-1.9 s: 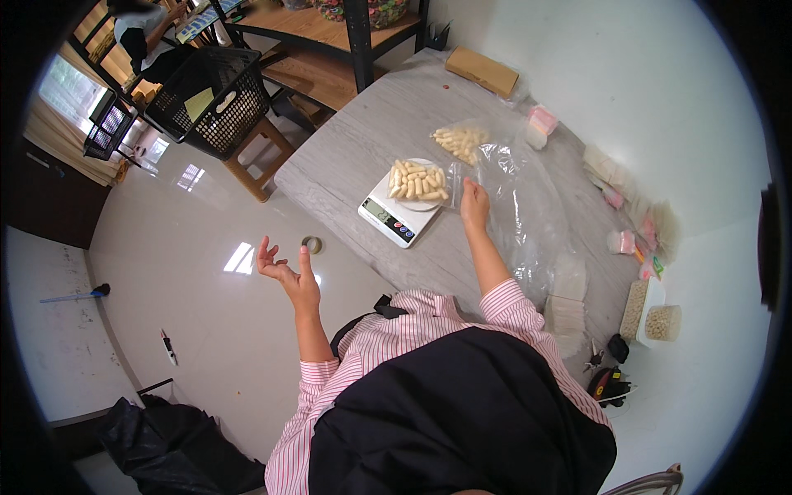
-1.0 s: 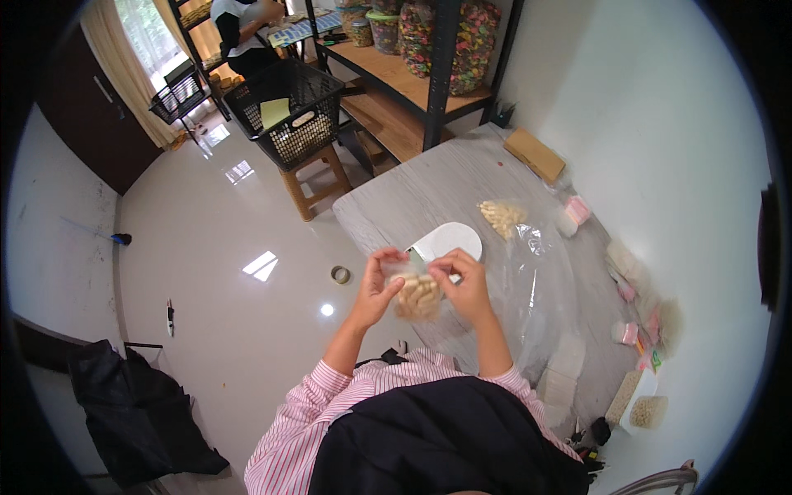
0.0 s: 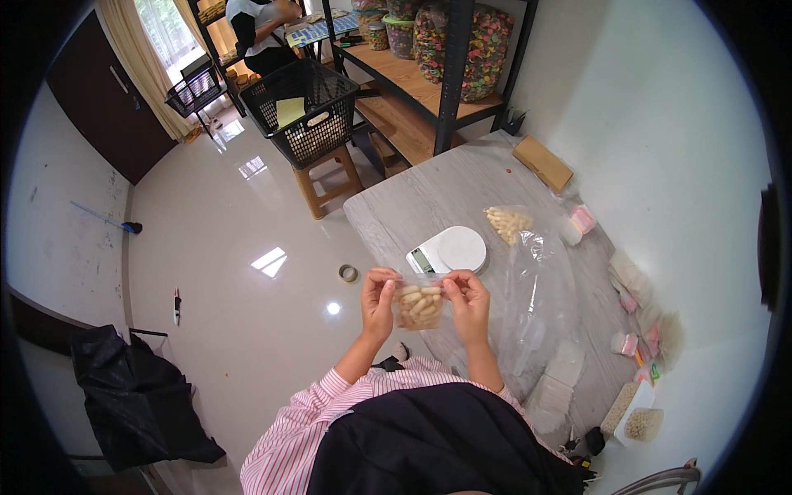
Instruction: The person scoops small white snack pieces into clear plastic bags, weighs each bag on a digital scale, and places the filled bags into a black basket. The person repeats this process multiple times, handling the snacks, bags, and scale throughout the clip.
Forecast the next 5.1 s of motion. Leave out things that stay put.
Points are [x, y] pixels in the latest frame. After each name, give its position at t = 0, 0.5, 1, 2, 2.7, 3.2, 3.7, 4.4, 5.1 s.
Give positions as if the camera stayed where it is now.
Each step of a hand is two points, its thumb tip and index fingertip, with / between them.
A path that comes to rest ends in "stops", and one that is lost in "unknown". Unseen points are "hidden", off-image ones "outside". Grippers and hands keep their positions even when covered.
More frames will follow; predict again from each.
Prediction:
small clear zip bag of white snacks: [420, 304] [433, 271] [443, 277] [452, 280] [458, 296] [453, 300] [446, 308] [431, 301] [270, 183]
left hand: [391, 280]/[393, 280] [400, 244]/[403, 243] [421, 264]/[418, 260] [441, 261]/[438, 257] [455, 296]/[454, 289] [449, 296]/[447, 290] [434, 297]/[428, 292] [410, 288]/[405, 281] [269, 190]/[269, 182]
right hand: [446, 282]/[444, 279] [462, 246]/[462, 244] [467, 253]/[467, 250] [474, 264]/[474, 263] [467, 293]/[470, 288] [464, 294]/[467, 288] [468, 300]/[471, 296] [457, 293]/[460, 292] [409, 193]/[416, 183]

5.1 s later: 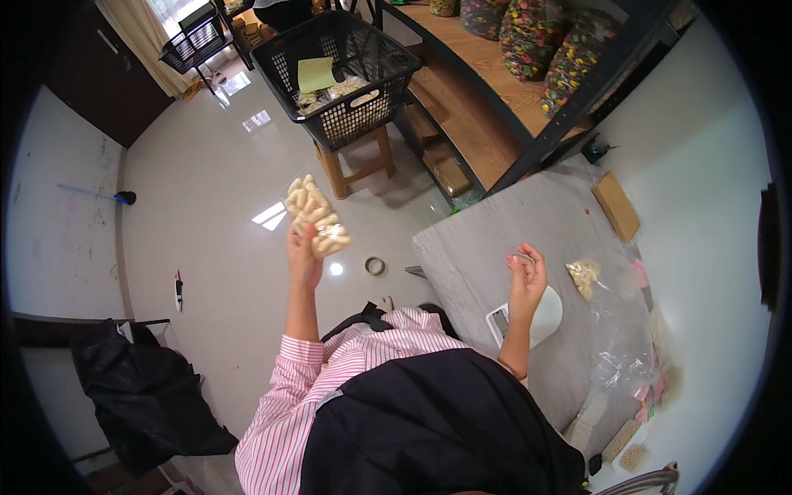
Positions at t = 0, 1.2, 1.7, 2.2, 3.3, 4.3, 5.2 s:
small clear zip bag of white snacks: [317, 217] [308, 139] [328, 91] hidden hidden hidden hidden
left hand: [316, 226]/[312, 207] [301, 146]/[293, 143] [328, 113]/[307, 107] [352, 210]/[349, 199] [405, 239]/[409, 225] [550, 441]/[573, 434] [542, 439]/[569, 427]
right hand: [514, 260]/[521, 246] [424, 225]/[421, 218] [435, 203]/[434, 196] [467, 291]/[465, 283] [548, 416]/[553, 411] [579, 424]/[581, 422] [570, 422]/[572, 420]

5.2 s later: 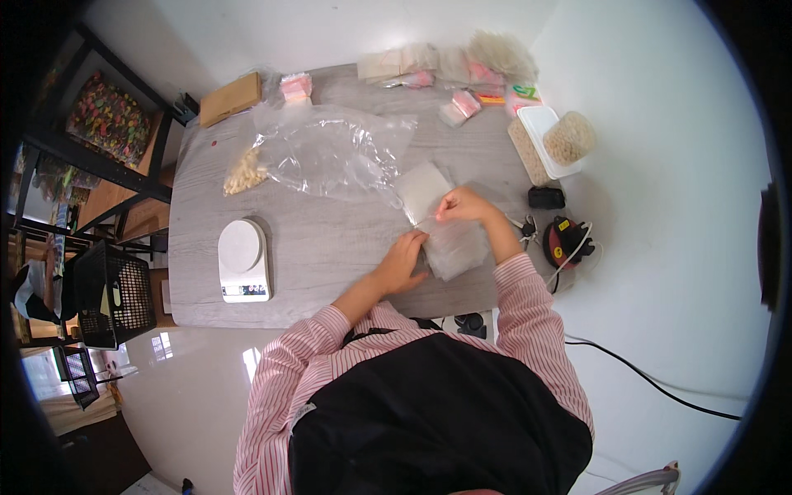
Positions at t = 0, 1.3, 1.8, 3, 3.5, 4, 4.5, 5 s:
left hand: [425, 273]/[426, 233] [425, 281]/[433, 232] [424, 280]/[434, 231] [422, 279]/[434, 232] [418, 274]/[437, 235] [423, 267]/[438, 232] [454, 282]/[447, 238] [459, 274]/[466, 225]
right hand: [439, 221]/[439, 216] [488, 190]/[487, 185] [490, 204]/[489, 194] [434, 213]/[433, 209] [426, 213]/[427, 213] [431, 216]/[430, 215] [432, 216]/[430, 212] [430, 210]/[427, 207]

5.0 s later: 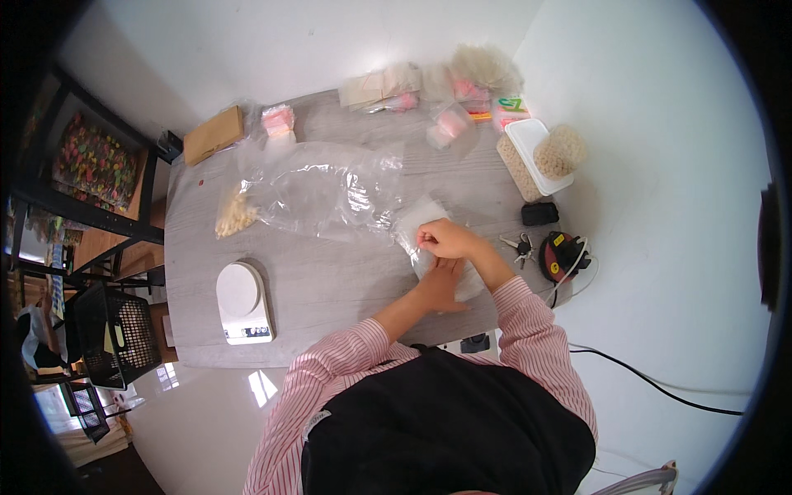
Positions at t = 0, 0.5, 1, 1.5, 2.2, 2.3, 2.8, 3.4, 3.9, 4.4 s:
small clear zip bag: hidden [446, 204] [465, 134] [472, 126] [349, 302] [331, 301] [266, 315] [264, 310] [282, 309] [285, 308]
left hand: [459, 303]/[462, 253] [453, 304]/[470, 264] [445, 278]/[441, 233] [377, 274]/[366, 237] [319, 299]/[332, 283] [309, 305]/[320, 293] [261, 313]/[253, 303] [275, 320]/[242, 291] [300, 324]/[270, 281] [301, 321]/[274, 285]
right hand: [425, 243]/[422, 240] [433, 208]/[437, 199] [467, 145]/[472, 140] [482, 143]/[485, 137] [374, 287]/[373, 291] [364, 289]/[362, 290] [274, 298]/[278, 289] [276, 295]/[277, 290] [288, 304]/[290, 295] [333, 262]/[334, 254]

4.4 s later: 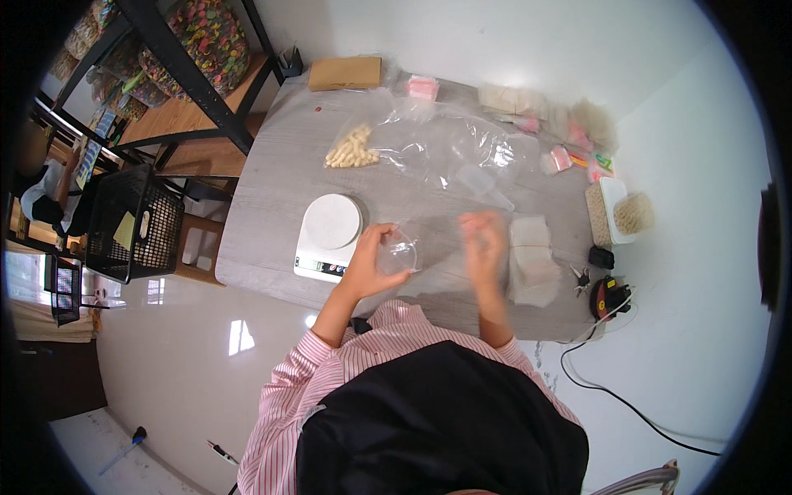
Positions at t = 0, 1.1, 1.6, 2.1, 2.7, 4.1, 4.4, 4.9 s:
small clear zip bag: [397, 252] [327, 170] [328, 128] [339, 145] [320, 187] [430, 271] [436, 276] [434, 277]
large clear plastic snack bag: [433, 148] [416, 151] [403, 141] [401, 155] [391, 183] [423, 170] stops
clear plastic scoop: [480, 183] [413, 128] [389, 129] [386, 149] [416, 174] [497, 274] [483, 283] [475, 281]
left hand: [407, 271]/[394, 227] [310, 138]/[330, 152] [316, 93]/[336, 107] [318, 117]/[347, 118] [299, 143]/[312, 144] [433, 291]/[430, 250] [442, 297]/[443, 254] [443, 295]/[442, 251]
right hand: [464, 227]/[465, 221] [428, 155]/[424, 147] [410, 162]/[406, 143] [403, 174]/[401, 170] [447, 207]/[444, 201] [521, 286]/[514, 277] [511, 283]/[503, 275] [497, 269]/[487, 262]

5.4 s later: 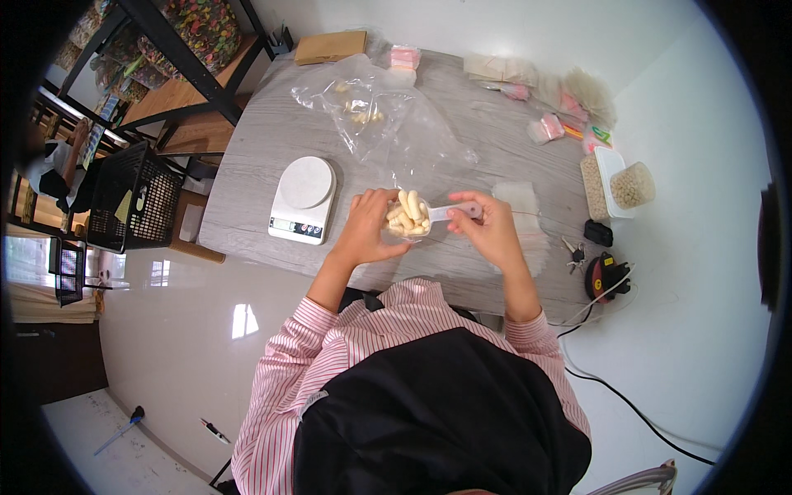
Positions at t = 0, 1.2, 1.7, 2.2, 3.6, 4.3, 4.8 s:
small clear zip bag: [397, 225] [394, 212] [375, 232] [385, 228] [364, 233] [341, 157] [349, 146]
clear plastic scoop: [418, 215] [417, 187] [498, 181] [431, 172] [426, 179] [397, 114] [378, 124]
left hand: [407, 244]/[401, 196] [407, 230]/[386, 163] [380, 226]/[364, 178] [396, 247]/[384, 192] [364, 225]/[355, 192] [315, 126]/[336, 127] [323, 115]/[350, 117]
right hand: [452, 211]/[450, 198] [441, 169]/[445, 143] [539, 202]/[541, 199] [472, 216]/[472, 204] [437, 208]/[442, 203] [408, 138]/[411, 139] [391, 150]/[396, 153]

